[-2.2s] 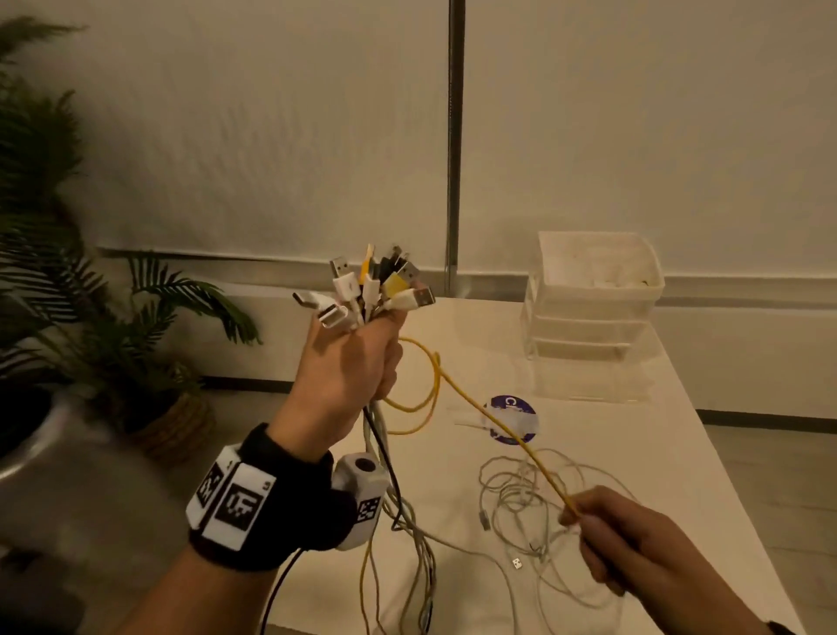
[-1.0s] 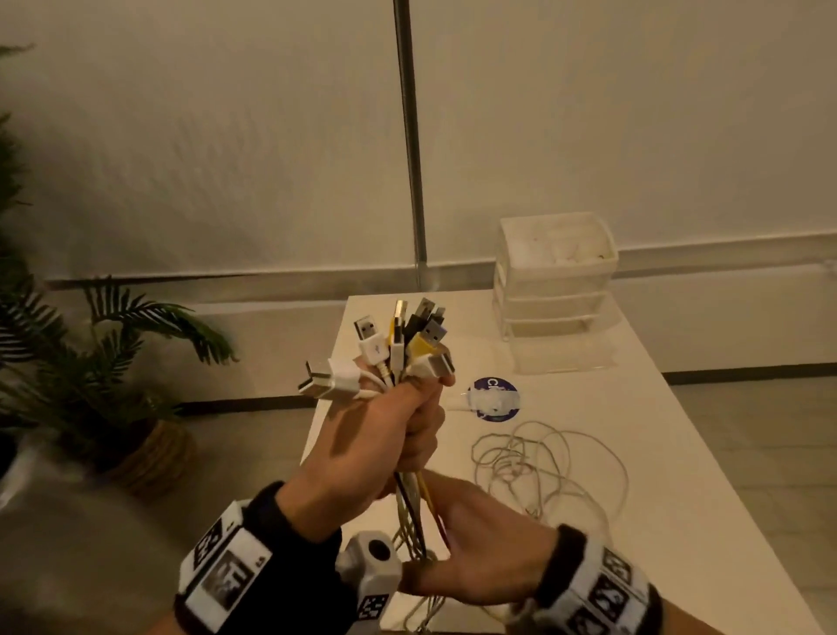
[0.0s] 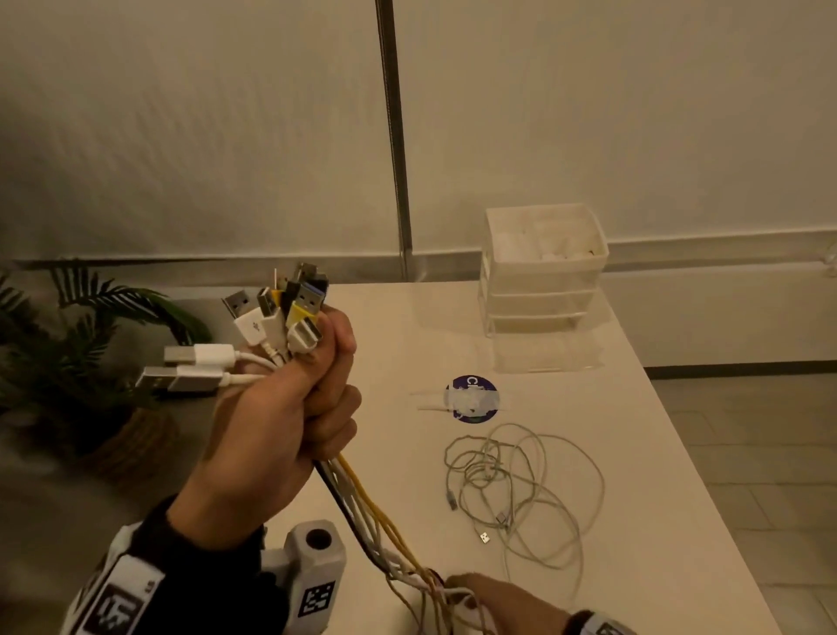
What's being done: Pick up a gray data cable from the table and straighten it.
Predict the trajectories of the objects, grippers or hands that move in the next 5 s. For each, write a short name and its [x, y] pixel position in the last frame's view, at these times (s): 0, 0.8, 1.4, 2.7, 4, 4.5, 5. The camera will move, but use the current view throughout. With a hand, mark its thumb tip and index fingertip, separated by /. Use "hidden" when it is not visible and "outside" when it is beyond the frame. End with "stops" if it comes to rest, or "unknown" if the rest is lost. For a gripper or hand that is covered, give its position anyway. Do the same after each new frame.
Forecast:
bundle of data cables: [345, 487] [403, 463] [412, 409] [353, 351] [374, 402] [373, 404] [375, 411]
yellow data cable: [381, 516] [434, 485] [438, 445] [407, 419] [395, 430] [398, 440] [396, 442]
gray data cable: [483, 474] [481, 471] [515, 389] [436, 370] [450, 346] [474, 334] [466, 332]
left hand: [325, 320]/[345, 352] [382, 337]/[384, 355] [438, 296]/[438, 302] [280, 226]/[316, 261] [364, 275]/[376, 294] [369, 281]/[379, 303] [367, 284]/[382, 307]
right hand: [468, 596]/[446, 574] [500, 496]/[497, 499] [511, 306]/[503, 280] [446, 384]/[449, 394] [479, 386]/[469, 386] [498, 372]/[492, 369] [461, 388]/[481, 360]

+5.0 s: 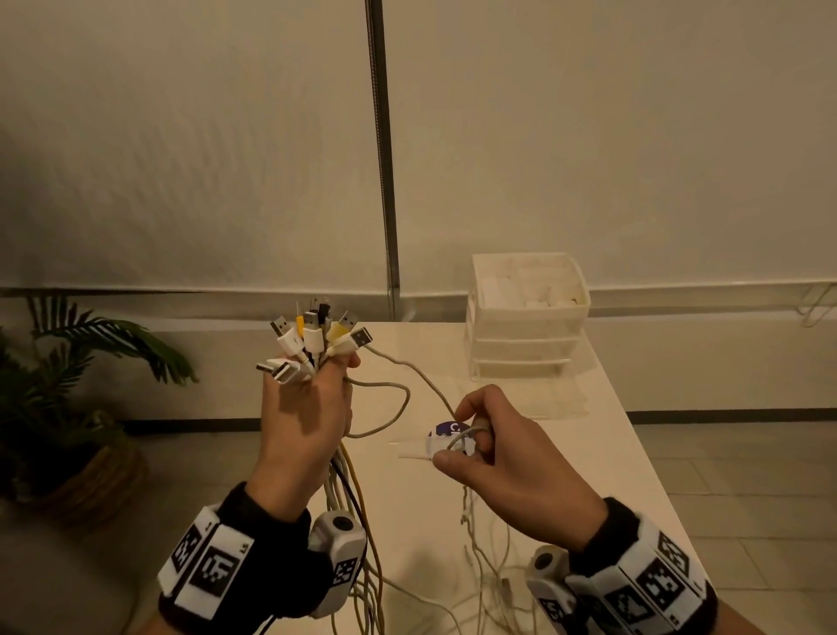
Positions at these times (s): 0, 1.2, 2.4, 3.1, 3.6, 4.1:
bundle of data cables: [341, 478] [353, 476] [313, 493] [351, 502] [315, 481] [283, 463]
gray data cable: [439, 395] [403, 445] [438, 398] [467, 454] [396, 353] [375, 428]
left hand: [341, 341]/[354, 365] [371, 351]/[382, 372] [336, 378]/[364, 386] [396, 380]/[407, 394] unknown
right hand: [434, 452]/[456, 422] [504, 402]/[499, 353] [456, 404]/[454, 439] [434, 341]/[431, 377] [489, 384]/[484, 407] [507, 378]/[496, 386]

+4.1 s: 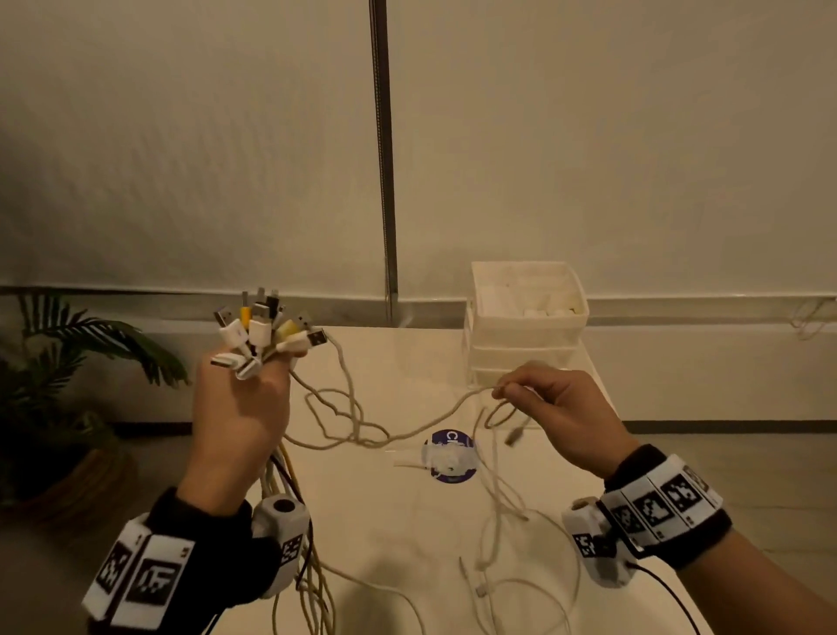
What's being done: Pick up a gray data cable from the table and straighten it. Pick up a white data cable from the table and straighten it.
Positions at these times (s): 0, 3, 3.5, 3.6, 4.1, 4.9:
bundle of data cables: [279, 474] hidden [227, 558] [215, 542] [266, 608] [378, 540]
white data cable: [494, 524] [494, 524] [494, 524] [494, 524] [494, 524] [475, 539]

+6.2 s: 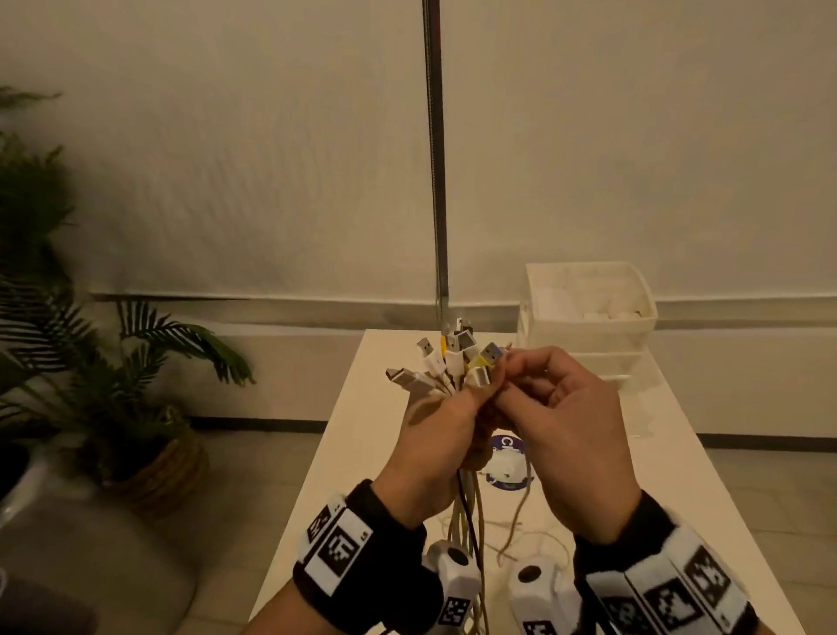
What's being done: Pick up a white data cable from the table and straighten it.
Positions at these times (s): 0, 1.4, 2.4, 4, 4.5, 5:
bundle of data cables: [467, 498] [436, 489] [415, 468] [440, 523] hidden hidden
white data cable: [521, 504] [550, 417] [548, 419] [538, 547] hidden hidden
left hand: [500, 361]/[517, 383] [454, 377]/[470, 387] [403, 343]/[416, 354] [480, 397]/[503, 423] unknown
right hand: [491, 383]/[496, 371] [578, 422]/[562, 458] [580, 430]/[558, 458] [563, 478]/[538, 495] unknown

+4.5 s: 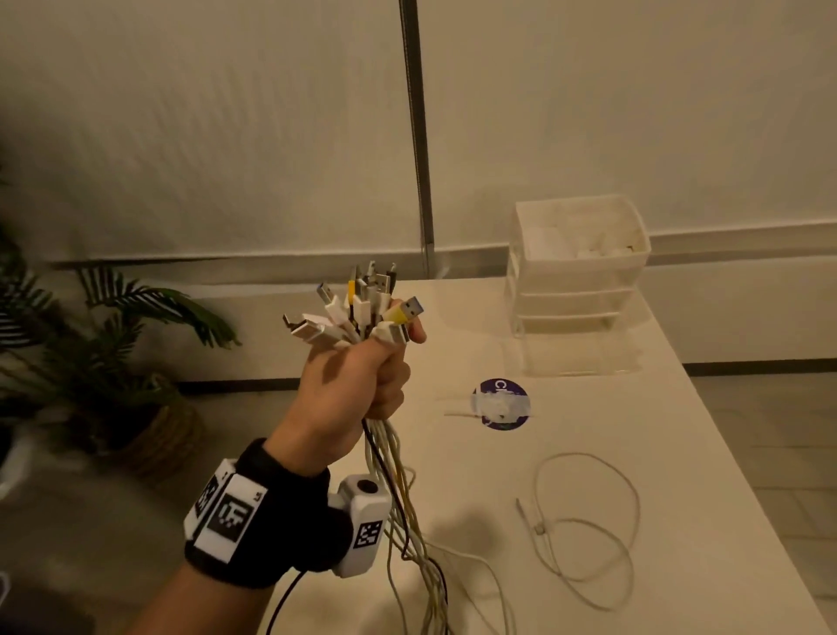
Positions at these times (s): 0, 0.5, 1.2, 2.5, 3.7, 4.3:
bundle of data cables: hidden hidden [411, 560] [502, 476] [489, 504] [445, 484]
white data cable: [585, 524] [585, 524] [585, 524] [643, 435] [625, 495] [601, 389]

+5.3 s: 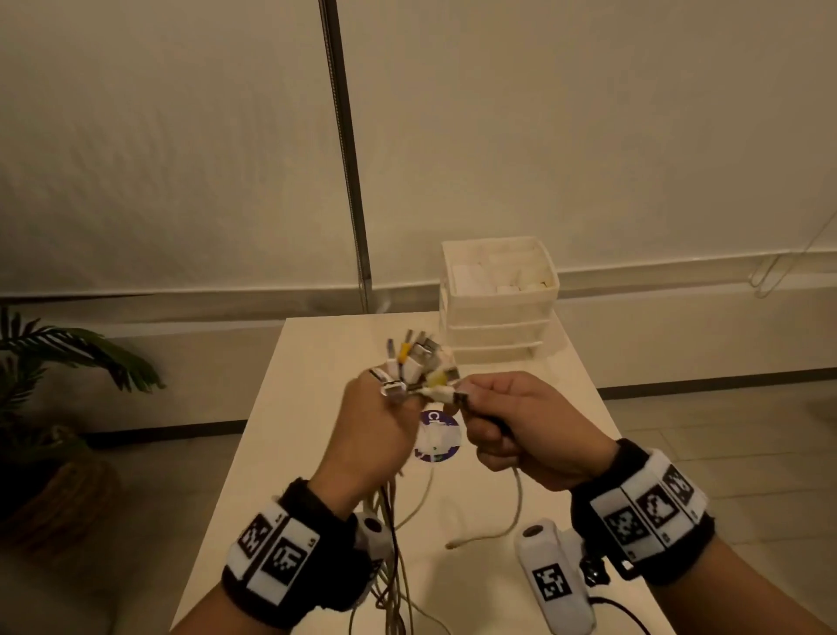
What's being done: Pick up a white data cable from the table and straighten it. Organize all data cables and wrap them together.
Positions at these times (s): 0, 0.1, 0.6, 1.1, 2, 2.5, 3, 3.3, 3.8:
bundle of data cables: [385, 504] [364, 487] hidden hidden [291, 591] [247, 566] [275, 539] [324, 557] [234, 421]
white data cable: [515, 478] [456, 391] hidden hidden hidden hidden hidden hidden hidden
left hand: [423, 383]/[450, 393] [388, 362]/[406, 377] unknown

